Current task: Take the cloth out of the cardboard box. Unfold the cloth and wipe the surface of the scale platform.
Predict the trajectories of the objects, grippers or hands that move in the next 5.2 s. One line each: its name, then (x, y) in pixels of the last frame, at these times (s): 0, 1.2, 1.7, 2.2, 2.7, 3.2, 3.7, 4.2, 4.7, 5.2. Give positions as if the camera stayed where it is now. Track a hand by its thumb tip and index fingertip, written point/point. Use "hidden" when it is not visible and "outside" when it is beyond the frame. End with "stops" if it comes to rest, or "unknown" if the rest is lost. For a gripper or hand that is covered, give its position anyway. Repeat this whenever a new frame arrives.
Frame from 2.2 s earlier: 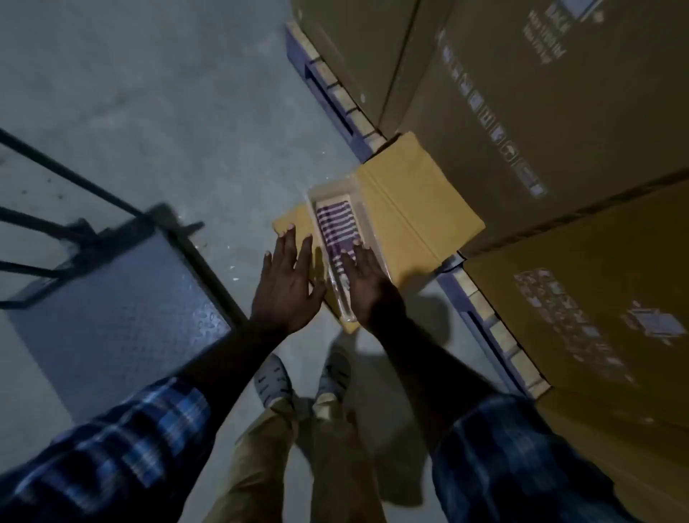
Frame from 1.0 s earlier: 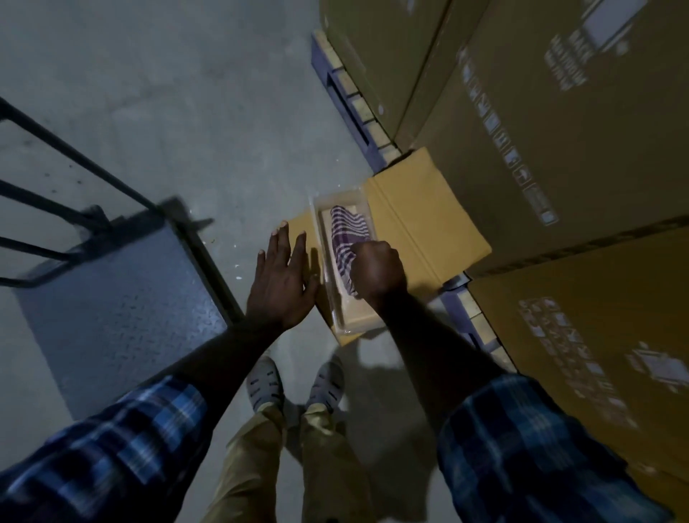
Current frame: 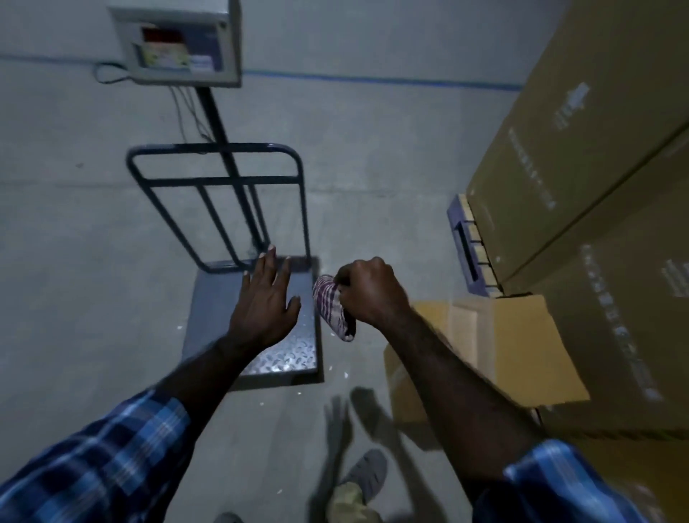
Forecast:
purple and white checkered cloth: (334, 307) (135, 294) (105, 250) (74, 282) (143, 338) (178, 316) (210, 348) (205, 319) (205, 357) (212, 355)
left hand: (297, 295)/(283, 255) (105, 308)/(103, 291) (89, 248)/(91, 238) (71, 224)/(76, 221) (121, 280)/(133, 272) (160, 308)/(167, 309) (182, 361)/(186, 353) (176, 312)/(177, 313) (177, 374)/(174, 374) (196, 365)/(197, 350)
right hand: (347, 288)/(336, 283) (167, 306)/(151, 274) (109, 265)/(133, 236) (71, 294)/(90, 272) (158, 297)/(166, 320) (185, 308)/(198, 316) (218, 368)/(225, 369) (208, 306)/(209, 307) (201, 372)/(202, 363) (208, 365)/(208, 350)

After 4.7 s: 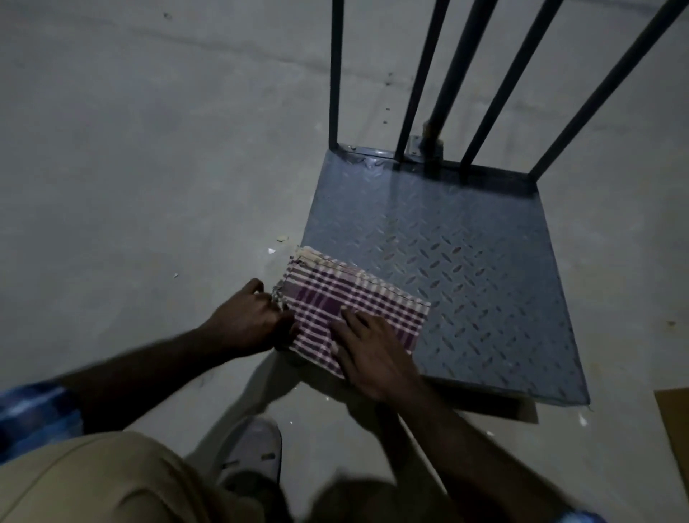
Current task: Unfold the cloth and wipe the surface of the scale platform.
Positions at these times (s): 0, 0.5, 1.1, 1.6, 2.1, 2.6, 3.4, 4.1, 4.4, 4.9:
purple and white checkered cloth: (347, 311) (357, 311) (349, 312) (373, 324) (386, 324) (476, 344) (536, 346) (517, 329) (517, 299) (505, 286)
left hand: (282, 334)/(276, 331) (322, 324)/(323, 292) (291, 301)/(292, 276) (304, 307)/(297, 275) (332, 299)/(322, 271) (342, 313)/(327, 283) (341, 314)/(327, 284) (342, 313)/(329, 280) stops
right hand: (336, 343)/(334, 323) (351, 331)/(348, 297) (302, 333)/(294, 300) (330, 339)/(326, 303) (330, 337)/(332, 306) (430, 348)/(437, 316) (502, 335)/(514, 308) (489, 317)/(498, 288) (488, 282)/(505, 262) (471, 270)/(489, 257)

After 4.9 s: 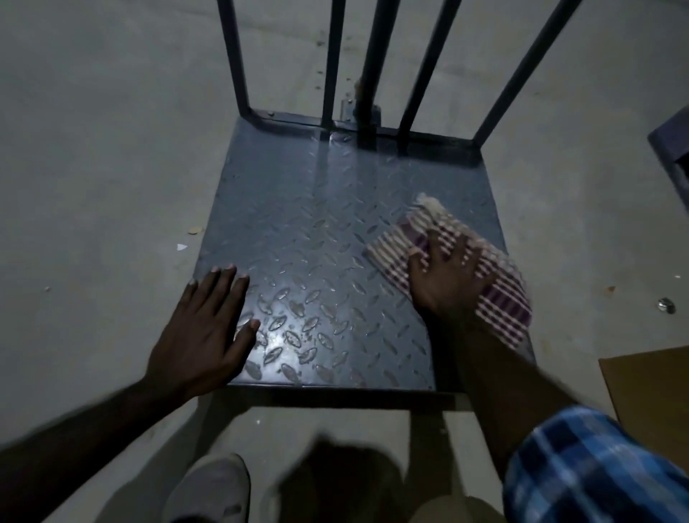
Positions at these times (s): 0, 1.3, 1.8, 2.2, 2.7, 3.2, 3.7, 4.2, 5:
purple and white checkered cloth: (452, 270) (283, 251) (285, 213) (299, 203) (291, 193) (332, 200) (438, 220) (458, 210) (453, 204)
left hand: (255, 320)/(241, 278) (233, 303)/(218, 264) (244, 308)/(237, 270) (253, 306)/(245, 262) (257, 251)/(222, 220) (260, 256)/(222, 224) (259, 256)/(222, 226) (258, 250)/(225, 246) (268, 234)/(233, 200)
right hand: (413, 255)/(433, 237) (236, 261)/(232, 227) (242, 213)/(244, 184) (258, 199)/(264, 171) (239, 190)/(245, 160) (288, 191)/(298, 168) (397, 215)/(405, 194) (427, 205)/(433, 206) (409, 190)/(421, 167)

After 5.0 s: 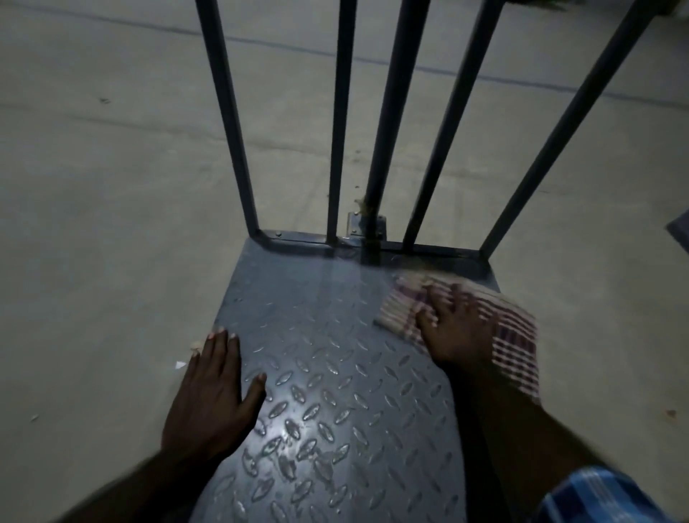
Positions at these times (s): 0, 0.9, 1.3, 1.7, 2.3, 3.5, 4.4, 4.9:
purple and white checkered cloth: (463, 327) (293, 308) (276, 289) (318, 289) (381, 304) (456, 291) (358, 358) (336, 337)
left hand: (259, 374)/(229, 330) (259, 380)/(234, 332) (256, 381)/(230, 340) (258, 377)/(231, 334) (258, 374)/(228, 331) (259, 375)/(229, 332) (262, 368)/(230, 332) (250, 337)/(235, 325)
right hand: (414, 312)/(426, 285) (239, 311)/(247, 282) (219, 301)/(222, 274) (273, 276)/(297, 253) (348, 303)/(352, 276) (414, 279)/(431, 267) (309, 368)/(317, 327) (288, 341)/(298, 304)

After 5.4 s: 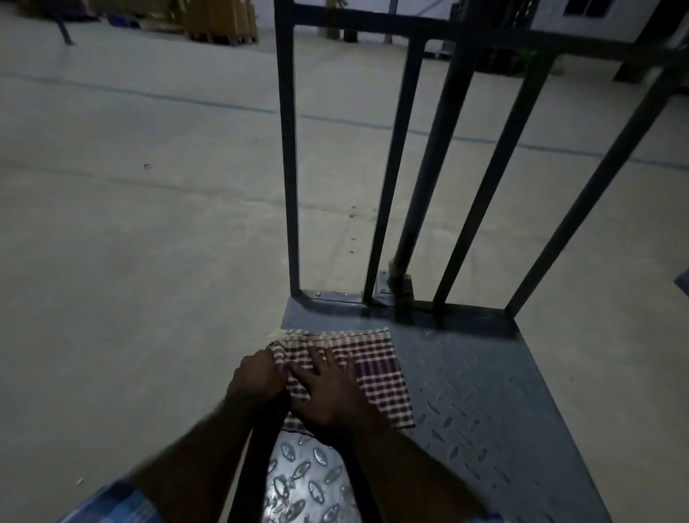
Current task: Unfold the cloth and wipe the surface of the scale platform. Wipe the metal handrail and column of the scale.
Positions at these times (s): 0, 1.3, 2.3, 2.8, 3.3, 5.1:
purple and white checkered cloth: (340, 380) (338, 383) (309, 256) (331, 288) (302, 186) (301, 17)
left hand: (286, 362)/(274, 361) (281, 351)/(273, 346) (313, 236)/(329, 250) (312, 256)/(317, 258) (282, 222)/(266, 235) (309, 142)/(264, 100)
right hand: (286, 393)/(289, 357) (309, 381)/(317, 358) (338, 245)/(330, 232) (359, 293)/(356, 290) (344, 136)/(342, 101) (274, 64)/(267, 13)

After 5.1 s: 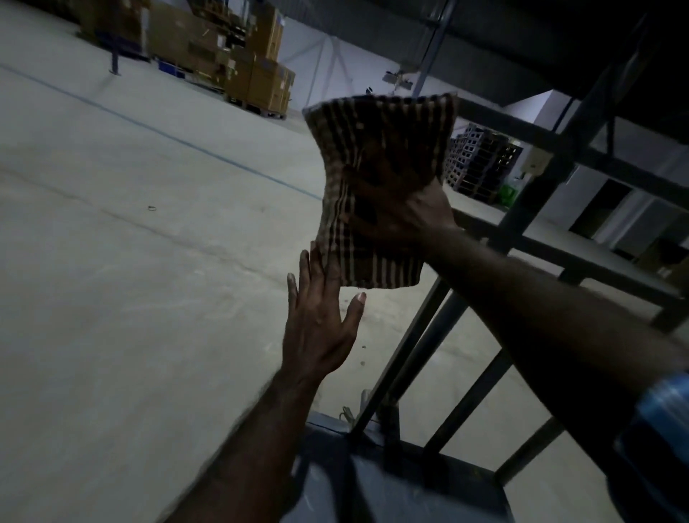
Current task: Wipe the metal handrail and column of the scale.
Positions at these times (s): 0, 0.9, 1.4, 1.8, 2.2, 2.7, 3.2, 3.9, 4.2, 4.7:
purple and white checkered cloth: (380, 191) (323, 325) (299, 381) (297, 398) (297, 401) (295, 401) (311, 352) (358, 175) (386, 135) (569, 181)

